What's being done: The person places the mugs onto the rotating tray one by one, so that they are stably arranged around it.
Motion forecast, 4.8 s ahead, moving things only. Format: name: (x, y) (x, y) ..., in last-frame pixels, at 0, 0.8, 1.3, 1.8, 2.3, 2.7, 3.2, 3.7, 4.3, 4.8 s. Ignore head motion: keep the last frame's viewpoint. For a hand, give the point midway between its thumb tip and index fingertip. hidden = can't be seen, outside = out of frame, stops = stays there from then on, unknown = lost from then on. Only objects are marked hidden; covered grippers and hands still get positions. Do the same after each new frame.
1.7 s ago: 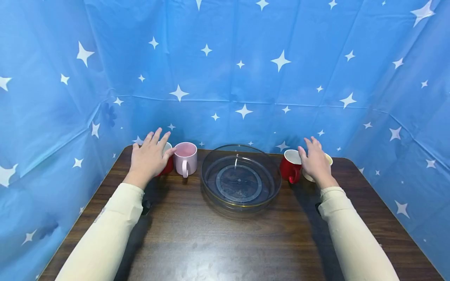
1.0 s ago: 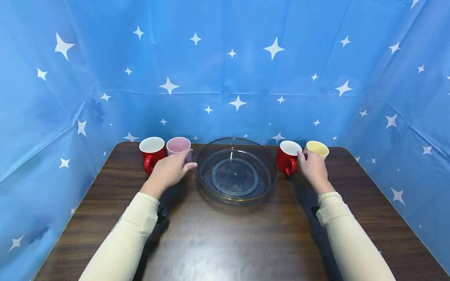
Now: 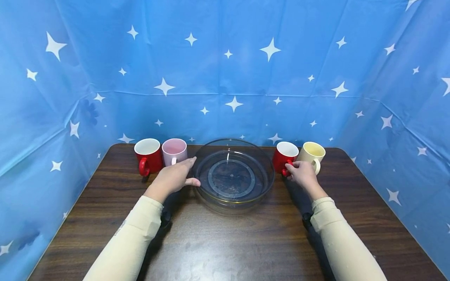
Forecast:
red mug: (285, 158) (285, 158) (287, 156) (287, 151) (287, 148) (286, 145) (285, 140) (281, 140) (273, 138) (264, 137)
right hand: (277, 166) (279, 166) (282, 163) (284, 160) (284, 157) (284, 154) (284, 149) (281, 148) (275, 146) (267, 143)

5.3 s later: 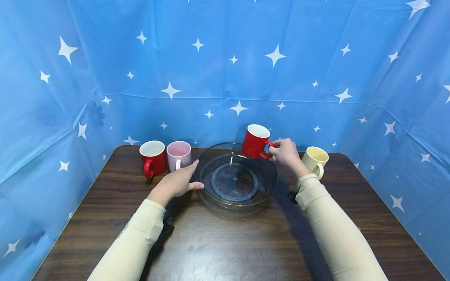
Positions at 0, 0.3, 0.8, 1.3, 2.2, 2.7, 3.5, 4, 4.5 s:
red mug: (256, 142) (248, 145) (237, 149) (234, 153) stops
right hand: (261, 148) (255, 149) (245, 152) (242, 152) (238, 154) (237, 152) (252, 144) (287, 149) (314, 166)

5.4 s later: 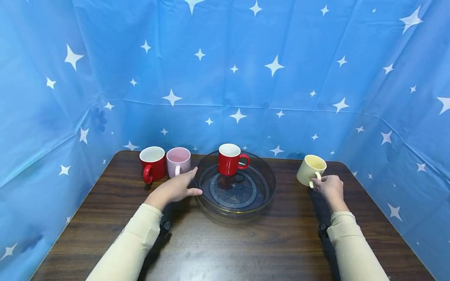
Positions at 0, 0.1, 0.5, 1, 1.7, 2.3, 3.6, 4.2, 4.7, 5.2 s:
pale yellow mug: (311, 171) (311, 171) (311, 170) (311, 170) (311, 170) (311, 168) (304, 161) (298, 157) (294, 154) (289, 154)
right hand: (304, 179) (303, 178) (303, 177) (303, 176) (303, 177) (304, 175) (299, 169) (294, 166) (291, 164) (285, 163)

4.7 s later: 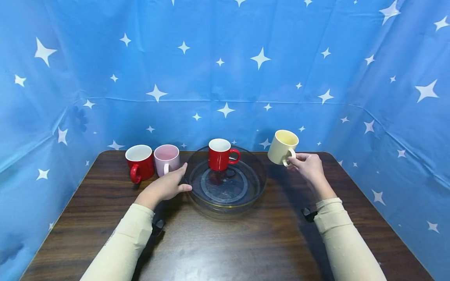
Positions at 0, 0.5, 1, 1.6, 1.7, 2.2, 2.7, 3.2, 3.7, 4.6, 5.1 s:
pale yellow mug: (283, 148) (277, 147) (272, 147) (265, 149) (264, 149) (257, 151) (252, 153) (246, 157) (242, 163) stops
right hand: (280, 157) (274, 156) (269, 156) (263, 157) (262, 158) (257, 160) (252, 161) (246, 165) (241, 170) (239, 177) (237, 177)

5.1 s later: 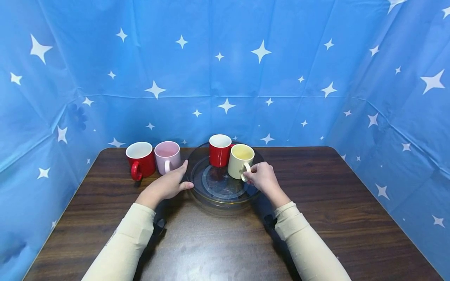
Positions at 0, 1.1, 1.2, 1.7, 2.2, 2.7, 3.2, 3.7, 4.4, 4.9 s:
right hand: (238, 173) (252, 163) stops

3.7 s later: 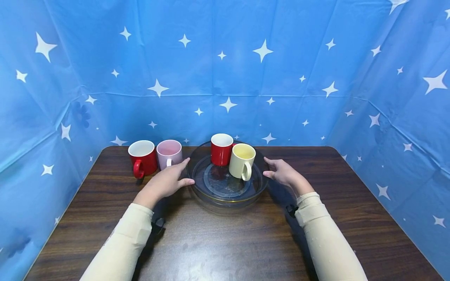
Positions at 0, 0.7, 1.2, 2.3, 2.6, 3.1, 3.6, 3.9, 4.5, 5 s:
left hand: (189, 168) (168, 163) (170, 166) (167, 167) (166, 166) (166, 164) (167, 162) (167, 159) stops

